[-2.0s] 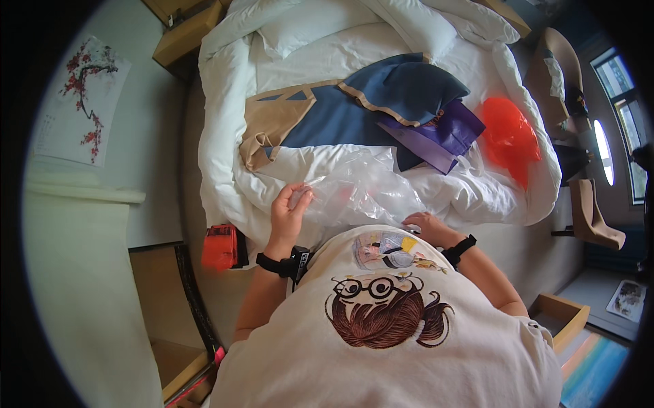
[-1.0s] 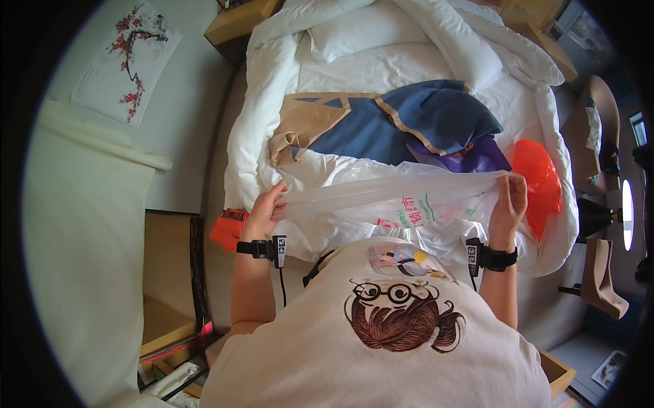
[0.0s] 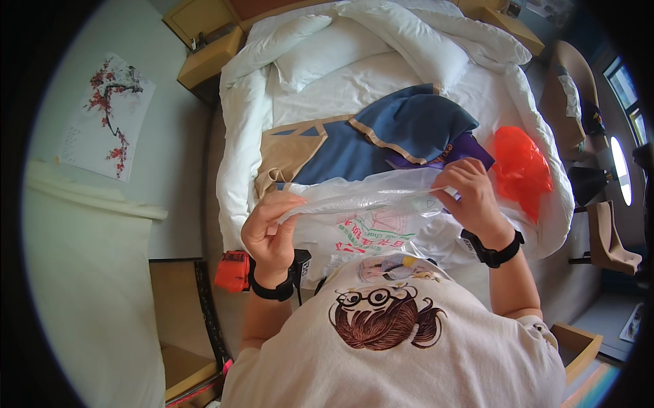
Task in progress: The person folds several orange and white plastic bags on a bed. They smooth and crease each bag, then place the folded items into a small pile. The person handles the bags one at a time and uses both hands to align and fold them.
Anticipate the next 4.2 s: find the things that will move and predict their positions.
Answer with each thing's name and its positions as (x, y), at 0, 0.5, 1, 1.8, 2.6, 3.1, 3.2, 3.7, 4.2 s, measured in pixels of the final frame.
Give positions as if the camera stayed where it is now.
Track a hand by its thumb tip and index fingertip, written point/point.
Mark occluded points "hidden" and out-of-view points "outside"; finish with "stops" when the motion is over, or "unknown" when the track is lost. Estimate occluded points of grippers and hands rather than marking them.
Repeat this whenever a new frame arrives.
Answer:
translucent white plastic bag with red and green print: (370, 212) (361, 206) (350, 225) (349, 230) (326, 224) (334, 243) (332, 246) (345, 234) (315, 227)
left hand: (294, 210)/(294, 205) (358, 217)/(345, 183) (274, 251)/(281, 240) (270, 250)/(266, 238) (225, 246)/(228, 240) (288, 264)/(285, 255) (293, 267)/(289, 258) (237, 259)/(242, 252) (202, 236)/(216, 226)
right hand: (436, 191)/(442, 184) (407, 205)/(415, 200) (432, 224)/(433, 202) (424, 225)/(425, 174) (398, 185)/(398, 171) (388, 232)/(375, 219) (390, 227)/(376, 216) (439, 186)/(438, 181) (434, 193)/(433, 184)

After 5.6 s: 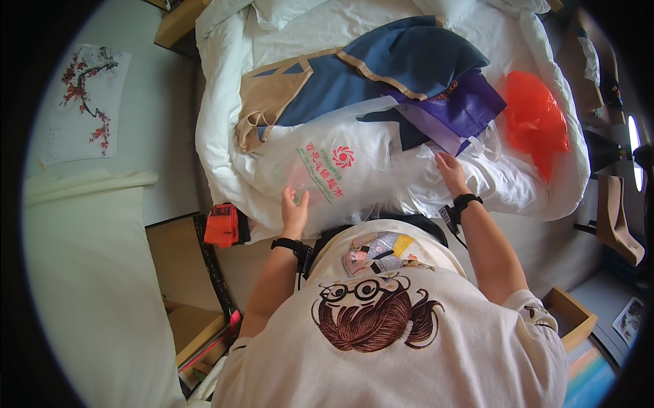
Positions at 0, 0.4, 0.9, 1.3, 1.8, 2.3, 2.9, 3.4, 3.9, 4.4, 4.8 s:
translucent white plastic bag with red and green print: (332, 165) (345, 162) (333, 170) (338, 171) (335, 175) (312, 142) (332, 168) (336, 174) (324, 173) (323, 174) (329, 175)
left hand: (307, 192)/(288, 182) (347, 194)/(328, 173) (319, 220)/(302, 216) (297, 207)/(304, 215) (290, 195)/(292, 199) (237, 167)/(242, 169) (280, 191)/(283, 195) (287, 194)/(287, 197) (279, 171)/(281, 174) (275, 177)/(268, 170) (297, 189)/(304, 172)
right hand: (435, 157)/(436, 155) (444, 158)/(442, 165) (407, 159)/(411, 148) (396, 153)/(400, 159) (382, 154)/(390, 158) (390, 116)/(389, 115) (389, 170)/(392, 174) (395, 177)/(395, 182) (338, 165)/(336, 141) (361, 163)/(363, 138) (352, 184)/(337, 169)

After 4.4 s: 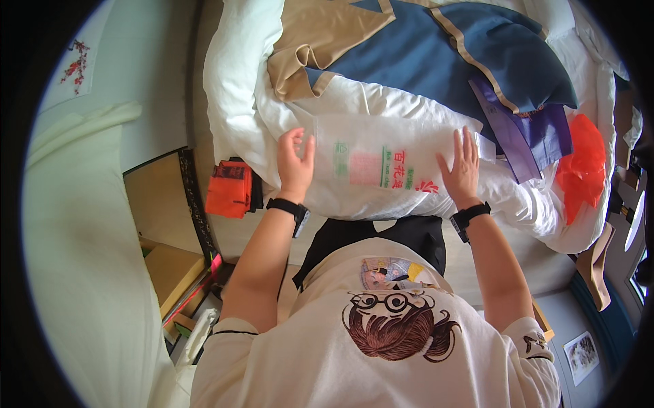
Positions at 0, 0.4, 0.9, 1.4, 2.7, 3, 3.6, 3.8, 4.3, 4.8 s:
translucent white plastic bag with red and green print: (383, 153) (387, 154) (391, 139) (392, 134) (480, 187) (515, 195) (542, 189) (507, 192) (492, 284) (517, 238)
left hand: (321, 144)/(311, 131) (346, 164)/(362, 146) (330, 142)/(329, 137) (326, 130)/(321, 118) (418, 207)/(428, 196) (453, 241)/(456, 229) (427, 226)/(428, 202) (479, 268)/(483, 247) (485, 327)/(527, 271) (511, 315)/(538, 240)
right hand: (435, 157)/(448, 131) (415, 176)/(403, 153) (463, 154)/(456, 147) (461, 136)/(461, 137) (481, 220)/(496, 188) (525, 235)/(524, 203) (540, 260)/(538, 241) (511, 279)/(518, 255) (481, 360)/(500, 360) (495, 327)/(502, 305)

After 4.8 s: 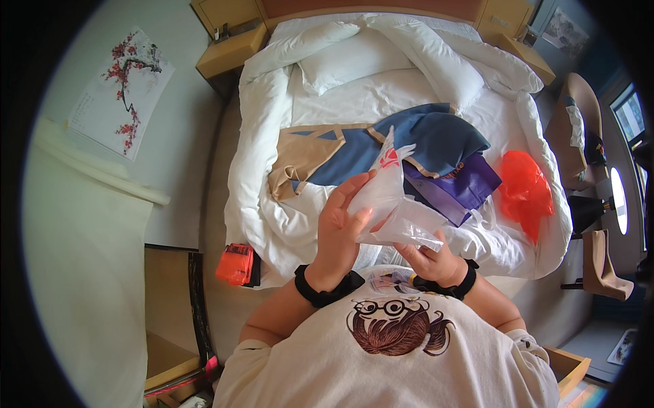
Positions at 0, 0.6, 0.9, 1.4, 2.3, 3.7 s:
translucent white plastic bag with red and green print: (390, 204) (396, 188) (387, 184) (383, 197) (353, 205) (362, 205)
left hand: (365, 205)/(365, 175) (371, 223)/(375, 191) (372, 236)/(385, 204) (374, 245)/(393, 221) (354, 238)/(345, 219) (375, 258)/(368, 229)
right hand: (391, 247)/(385, 229) (407, 194)/(395, 208) (407, 191)/(395, 210) (391, 204)/(386, 213) (367, 239)/(377, 245) (373, 215)/(376, 216)

